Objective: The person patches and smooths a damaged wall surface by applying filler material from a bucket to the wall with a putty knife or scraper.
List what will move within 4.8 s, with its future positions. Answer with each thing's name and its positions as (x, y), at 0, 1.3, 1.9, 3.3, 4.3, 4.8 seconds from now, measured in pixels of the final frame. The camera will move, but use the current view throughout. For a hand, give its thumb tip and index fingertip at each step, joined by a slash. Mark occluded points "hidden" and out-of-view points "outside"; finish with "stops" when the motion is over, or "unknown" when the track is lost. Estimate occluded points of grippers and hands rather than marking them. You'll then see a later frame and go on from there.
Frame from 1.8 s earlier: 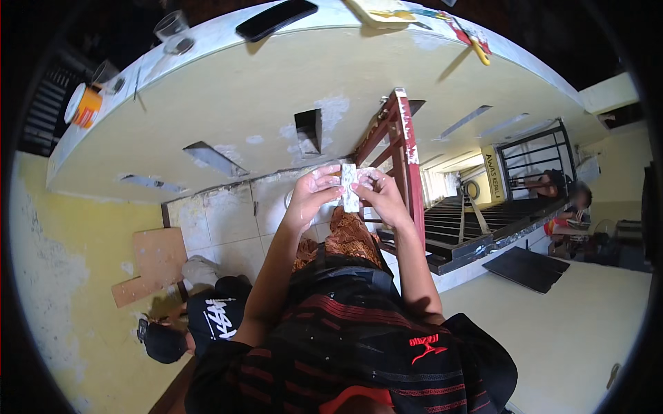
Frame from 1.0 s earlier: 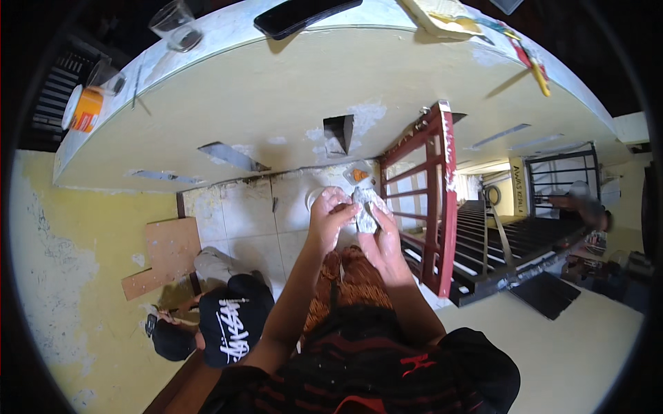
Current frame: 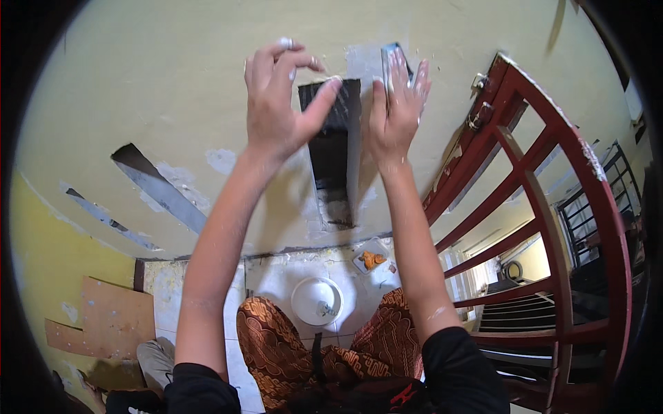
folded piece of sandpaper: (395, 65) (381, 48) (384, 57) (407, 24) (395, 58) (400, 58)
left hand: (334, 83)/(315, 66) (308, 30)/(292, 4) (309, 28)/outside (313, 30)/outside (320, 29)/(331, 0) (316, 29)/outside
right hand: (378, 83)/(393, 57) (366, 66)/(370, 51) (369, 73)/(375, 52) (406, 42)/(401, 23) (399, 73)/(411, 57) (378, 75)/(388, 51)

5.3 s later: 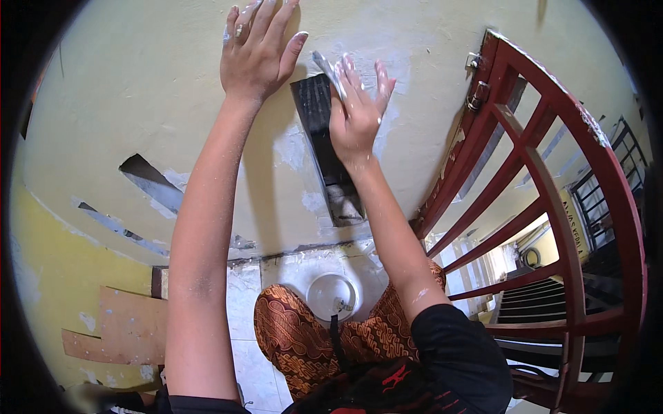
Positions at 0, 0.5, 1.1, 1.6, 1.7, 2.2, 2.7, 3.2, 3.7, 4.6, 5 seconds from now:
folded piece of sandpaper: (328, 70) (377, 179) (350, 219) (348, 241) (353, 237) (345, 237) (351, 225) (389, 42) (394, 85) (412, 66) (351, 93)
left hand: (301, 33)/outside (306, 35)/outside (338, 214)/(337, 206) (337, 231)/(336, 233) (345, 232)/(344, 234) (339, 233)/(332, 233) (349, 228)/(339, 228) (334, 50)/(328, 6) (334, 72)/(341, 31) (325, 63)/(340, 29) (329, 57)/(340, 26)
right hand: (335, 95)/(336, 69) (368, 185)/(368, 178) (361, 219)/(352, 216) (352, 242)/(344, 232) (351, 245)/(342, 235) (356, 241)/(340, 236) (367, 227)/(352, 227) (382, 63)/(385, 43) (383, 103)/(391, 81) (400, 83)/(403, 64) (350, 109)/(340, 91)

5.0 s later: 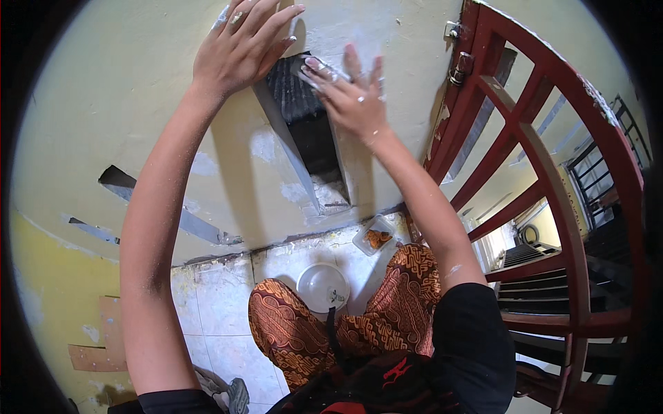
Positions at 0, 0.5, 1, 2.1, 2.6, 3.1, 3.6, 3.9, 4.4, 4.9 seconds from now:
folded piece of sandpaper: (319, 76) (328, 58) (327, 39) (350, 103) (361, 102) (350, 84) (350, 55) (354, 31) (346, 120) (336, 105)
left hand: (287, 40)/(295, 6) (287, 36)/(293, 0) (287, 39)/(298, 6) (291, 38)/(293, 2) (292, 37)/(294, 2) (298, 66)/(319, 37) (299, 62)/(311, 23) (302, 59)/(314, 20) (304, 59)/(317, 20) (298, 57)/(310, 20)
right hand: (320, 92)/(307, 75) (324, 80)/(325, 55) (318, 61)/(323, 33) (346, 124)/(348, 104) (347, 114)/(355, 94) (339, 95)/(343, 72) (338, 87)/(343, 63) (343, 73)/(350, 46) (338, 125)/(341, 101) (328, 121)/(331, 99)

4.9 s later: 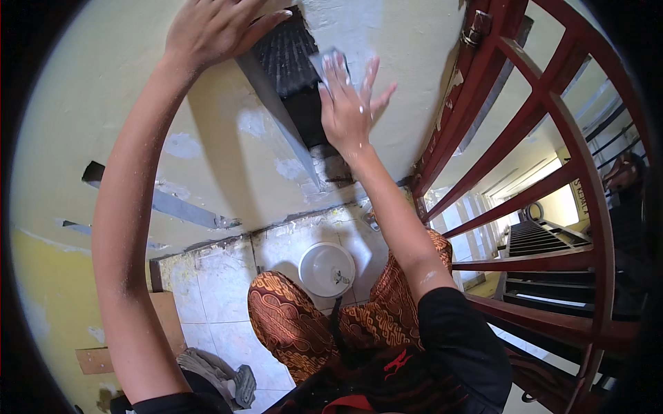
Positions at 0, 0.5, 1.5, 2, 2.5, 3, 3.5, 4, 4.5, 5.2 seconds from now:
folded piece of sandpaper: (331, 69) (359, 84) (329, 77) (331, 62) (354, 115) (353, 109) (354, 64) (365, 97) (361, 119) (363, 116)
left hand: (281, 16)/outside (286, 12)/outside (294, 19)/outside (289, 155)/(282, 145) (317, 161)/(312, 150) (321, 167)/(318, 155) (315, 168)/(311, 156) (311, 170)/(309, 158) (317, 171)/(315, 159) (323, 167)/(321, 157)
right hand: (322, 88)/(325, 63) (346, 98)/(357, 72) (323, 100)/(327, 76) (321, 93)/(326, 70) (342, 119)/(346, 96) (340, 111)/(347, 88) (342, 98)/(351, 71) (352, 112)/(365, 87) (348, 127)/(354, 105) (350, 125)/(358, 101)

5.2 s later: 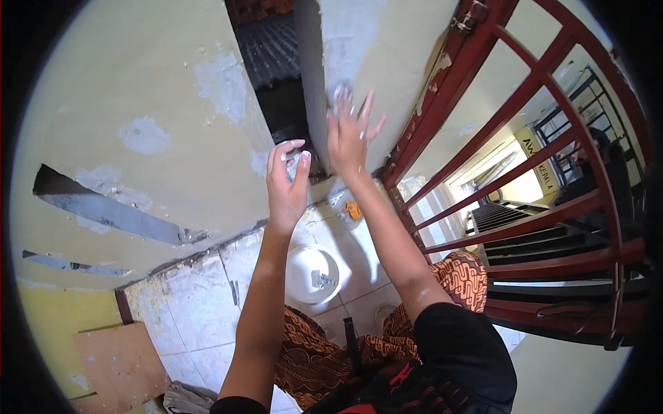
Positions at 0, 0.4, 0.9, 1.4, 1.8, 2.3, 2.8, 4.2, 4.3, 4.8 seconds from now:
folded piece of sandpaper: (342, 99) (346, 46) (369, 5) outside (341, 123) (354, 164) (339, 132) (347, 125) (356, 130) (344, 119)
left hand: (303, 156)/(298, 146) (305, 152)/(302, 143) (306, 152)/(302, 141) (304, 149)/(300, 139) (299, 145)/(296, 138) (290, 166)/(286, 162) (298, 177)/(293, 172) (307, 194)/(301, 182) (304, 199)/(297, 186) (296, 195)/(297, 185)
right hand: (328, 110)/(335, 84) (334, 73)/(346, 45) (349, 35)/(366, 6) (355, 21)/outside (342, 140)/(348, 117) (345, 169)/(348, 159) (328, 141)/(346, 126) (329, 141)/(340, 121) (344, 145)/(357, 127) (322, 140)/(337, 121)

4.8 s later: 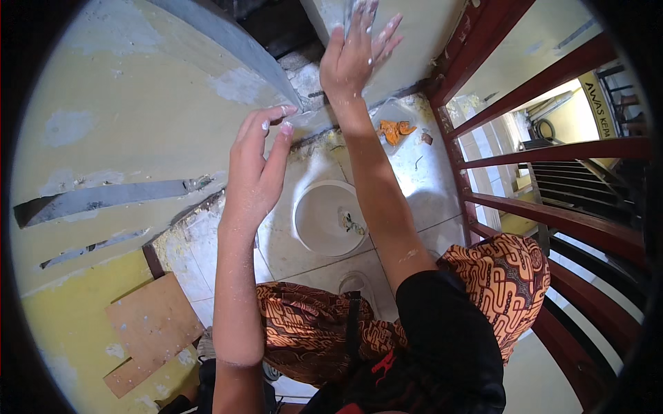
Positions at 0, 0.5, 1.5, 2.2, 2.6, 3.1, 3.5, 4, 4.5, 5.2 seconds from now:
folded piece of sandpaper: (358, 14) (346, 71) (332, 52) (345, 80) (337, 78) (355, 90) (356, 120) (360, 96) (343, 109) (356, 100)
left hand: (282, 126)/(286, 112) (284, 127)/(281, 109) (288, 129)/(280, 108) (295, 114)/(286, 95) (297, 108)/(287, 89) (298, 111)/(287, 90) (306, 132)/(296, 114) (286, 151)/(277, 132) (310, 148)/(302, 137) (309, 143)/(302, 129)
right hand: (331, 45)/(349, 19) (331, 81)/(343, 58) (316, 67)/(323, 45) (332, 86)/(339, 66) (323, 83)/(327, 61) (341, 102)/(348, 83) (361, 116)/(353, 118) (353, 96)/(347, 94) (336, 109)/(337, 107) (355, 97)/(351, 98)

